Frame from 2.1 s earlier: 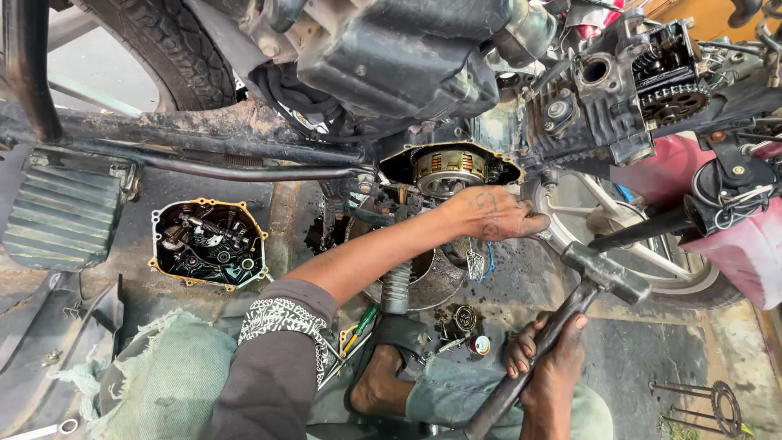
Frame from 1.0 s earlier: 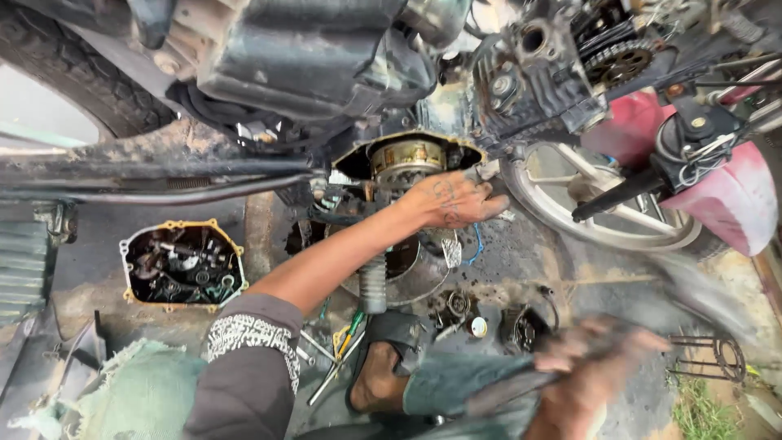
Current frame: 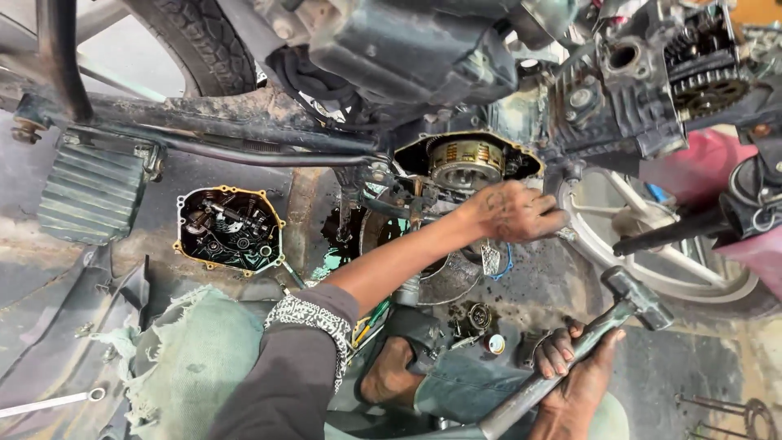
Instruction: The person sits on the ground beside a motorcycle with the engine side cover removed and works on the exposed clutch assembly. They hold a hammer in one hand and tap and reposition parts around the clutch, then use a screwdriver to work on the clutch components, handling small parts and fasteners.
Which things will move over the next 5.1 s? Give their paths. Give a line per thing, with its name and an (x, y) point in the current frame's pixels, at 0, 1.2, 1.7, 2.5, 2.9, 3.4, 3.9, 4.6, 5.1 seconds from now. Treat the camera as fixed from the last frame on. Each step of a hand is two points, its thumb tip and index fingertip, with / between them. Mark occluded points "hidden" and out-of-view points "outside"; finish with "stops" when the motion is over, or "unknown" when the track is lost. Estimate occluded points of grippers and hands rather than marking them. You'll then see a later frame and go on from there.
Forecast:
short-handled sledge hammer: (599, 329) (571, 296) (566, 297) (595, 311) outside (664, 369) (576, 334) (563, 336) (545, 328)
steel chisel: (562, 232) (554, 236) (560, 239) (567, 237) (562, 236) (543, 251) (536, 255) (538, 247) (543, 249)
left hand: (555, 222)/(554, 215) (547, 220)/(560, 219) (555, 230)/(582, 217) (553, 224)/(563, 214) (551, 224)/(559, 214) (534, 247)/(542, 230) (535, 251)/(526, 233) (528, 229)/(519, 224) (540, 230)/(533, 226)
right hand: (627, 336)/(577, 332) (591, 306)/(545, 313) (583, 305)/(539, 315) (598, 327)/(547, 321) outside (698, 392)/(624, 371) (606, 342)/(553, 341) (592, 326)/(560, 331) (571, 317)/(530, 326)

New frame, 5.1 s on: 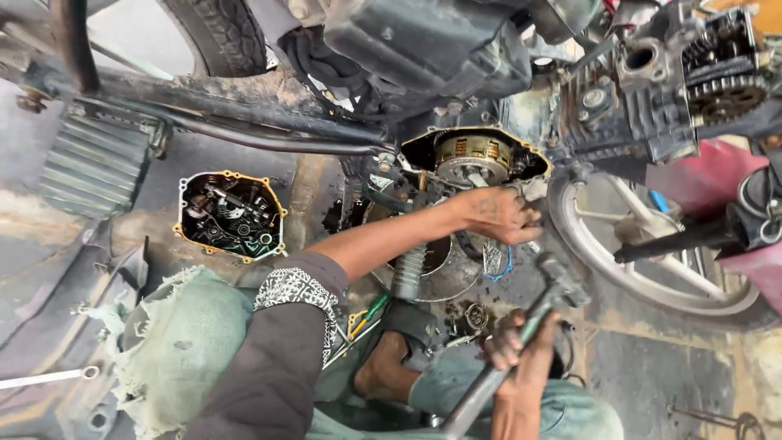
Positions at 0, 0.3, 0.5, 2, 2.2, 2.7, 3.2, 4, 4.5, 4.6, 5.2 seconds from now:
short-handled sledge hammer: (533, 323) (543, 306) (536, 304) (574, 290) (576, 294) (651, 386) (580, 325) (537, 308) (540, 317) (541, 330) (538, 305)
steel chisel: (532, 246) (542, 241) (550, 229) (559, 218) (562, 220) (556, 223) (542, 234) (538, 236) (522, 233) (520, 236) (537, 239)
left hand: (529, 227)/(523, 223) (545, 223)/(544, 211) (547, 209)/(549, 205) (549, 196)/(551, 194) (551, 197)/(561, 196) (547, 208)/(546, 201) (540, 227)/(536, 214) (526, 216)/(535, 213) (516, 211)/(525, 206) (519, 217)/(518, 209) (545, 224)/(547, 207)
right hand: (558, 312)/(518, 320) (568, 303)/(532, 312) (558, 297)/(523, 307) (590, 304)/(546, 303) (590, 303)/(545, 303) (622, 316)/(577, 329) (613, 321)/(564, 324) (580, 315)/(529, 308) (565, 307)/(519, 311) (575, 330)/(528, 319) (564, 306)/(520, 308)

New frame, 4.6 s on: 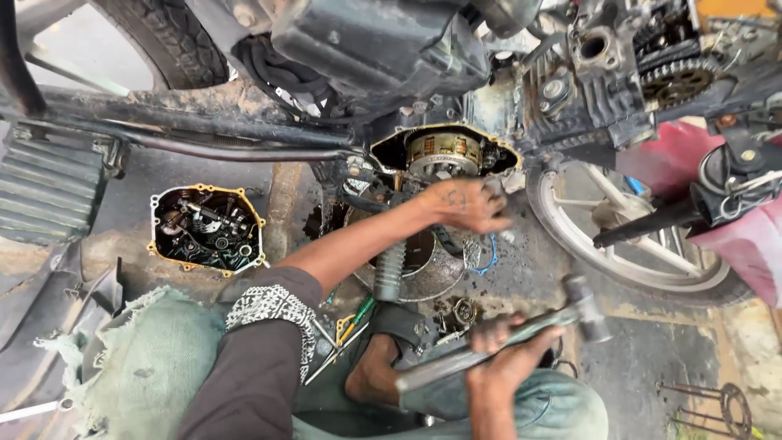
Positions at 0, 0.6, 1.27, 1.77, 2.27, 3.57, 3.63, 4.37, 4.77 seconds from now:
short-handled sledge hammer: (528, 330) (524, 305) (546, 292) (564, 324) (538, 313) (537, 297) (537, 298) (549, 313) (550, 375)
steel chisel: (505, 235) (520, 239) (521, 225) (520, 236) (513, 238) (541, 226) stops
left hand: (502, 216)/(502, 207) (528, 224)/(529, 206) (528, 210)/(511, 197) (537, 216)/(521, 206) (529, 232)/(512, 204) (531, 212)/(547, 206) (526, 211)/(544, 204) (526, 209)/(543, 204) (531, 224)/(541, 206)
right hand: (561, 328)/(515, 320) (550, 304)/(507, 309) (548, 320)/(519, 316) (564, 341)/(528, 337) (550, 324)/(511, 326) (540, 309)/(506, 308) (541, 311)/(506, 309) (552, 327)/(520, 318) (622, 397)/(611, 403)

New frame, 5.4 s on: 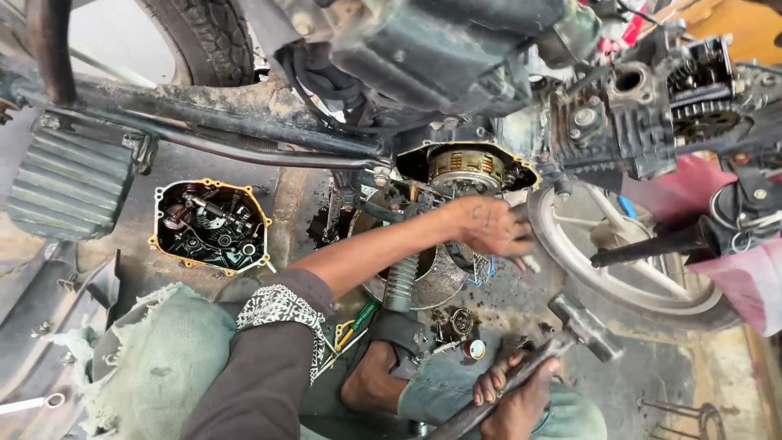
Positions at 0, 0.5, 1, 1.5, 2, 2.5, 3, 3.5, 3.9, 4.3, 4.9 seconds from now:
short-handled sledge hammer: (541, 358) (518, 341) (527, 366) (499, 338) (498, 339) (493, 325) (500, 318) (560, 324) (579, 303) (570, 298) (572, 301)
steel chisel: (519, 263) (520, 263) (520, 262) (510, 266) (522, 269) (535, 258) (539, 248) (553, 232) (553, 228) (549, 222) (543, 226)
left hand: (521, 270)/(524, 237) (505, 244)/(514, 238) (502, 245)/(512, 236) (493, 241)/(491, 235) (513, 249)/(530, 249) (530, 235)/(537, 235) (521, 228)/(545, 231) (531, 210)/(556, 221) (530, 216)/(562, 213) (538, 229)/(557, 198) (530, 230)/(539, 205)
right hand: (561, 367)/(515, 361) (542, 345)/(499, 345) (566, 363)/(526, 352) (534, 327)/(499, 335) (522, 329)/(493, 337) (514, 318)/(484, 329) (520, 321)/(481, 329) (580, 338)/(532, 333) (586, 327)/(552, 327) (577, 310)/(540, 318) (580, 321)/(542, 322)

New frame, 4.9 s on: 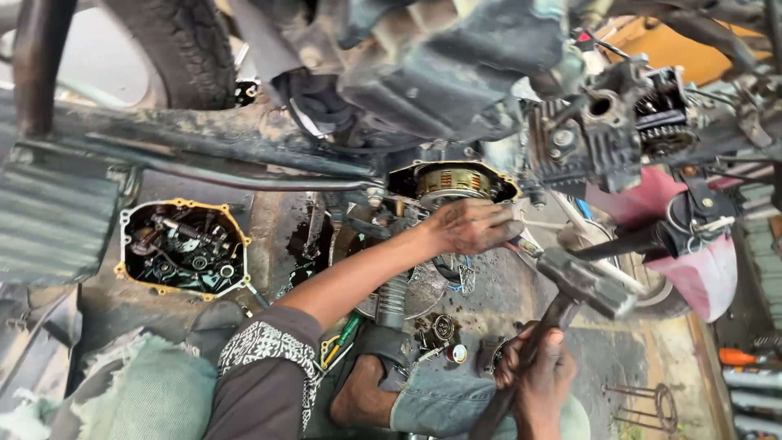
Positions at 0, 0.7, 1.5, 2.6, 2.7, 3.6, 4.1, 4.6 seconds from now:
short-handled sledge hammer: (553, 318) outside (535, 338) (552, 322) (559, 325) (592, 355) (559, 345) (544, 338)
steel chisel: (523, 246) (520, 255) (509, 265) (535, 253) (536, 253) (495, 281) (494, 278) (472, 290)
left hand: (510, 250)/(518, 226) (504, 258)/(504, 236) (486, 248)/(514, 249) (497, 242)/(530, 236) (496, 243)/(529, 236) (470, 265)/(500, 263) (469, 263)/(500, 262) (453, 270)/(480, 275)
right hand: (563, 338)/(525, 338) outside/(584, 437) (549, 347)/(512, 354) (572, 333)/(528, 335) (573, 333)/(529, 336) (616, 366)/(564, 360) (581, 351)/(537, 354) (561, 341)/(521, 350)

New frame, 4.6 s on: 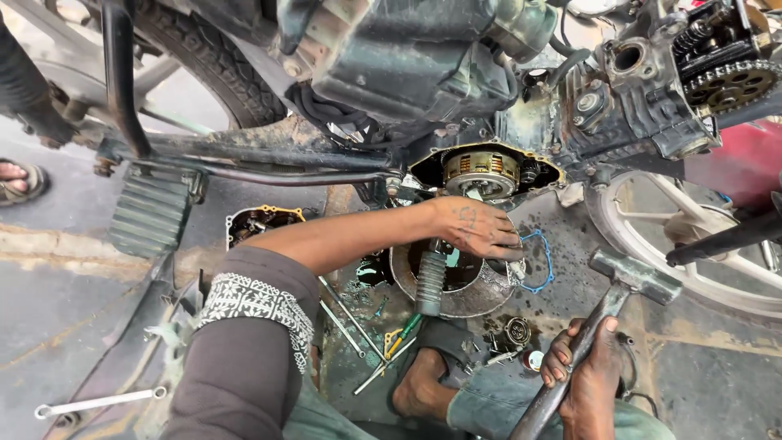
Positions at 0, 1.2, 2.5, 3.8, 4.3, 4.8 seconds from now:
short-handled sledge hammer: (599, 319) (539, 319) (549, 340) (561, 340) (558, 334) (561, 331)
steel chisel: (516, 268) (536, 248) (529, 260) (558, 242) (552, 253) (556, 242)
left hand: (493, 247)/(524, 251) (507, 224)/(538, 224) (506, 239)/(532, 242) (524, 223)/(562, 224) (519, 236)/(556, 232) (528, 239)/(556, 219)
right hand: (618, 323)/(572, 332) (560, 326)/(515, 327) (572, 344)/(531, 342) (579, 349)/(534, 348) (573, 341)/(532, 345) (574, 341)/(532, 340)

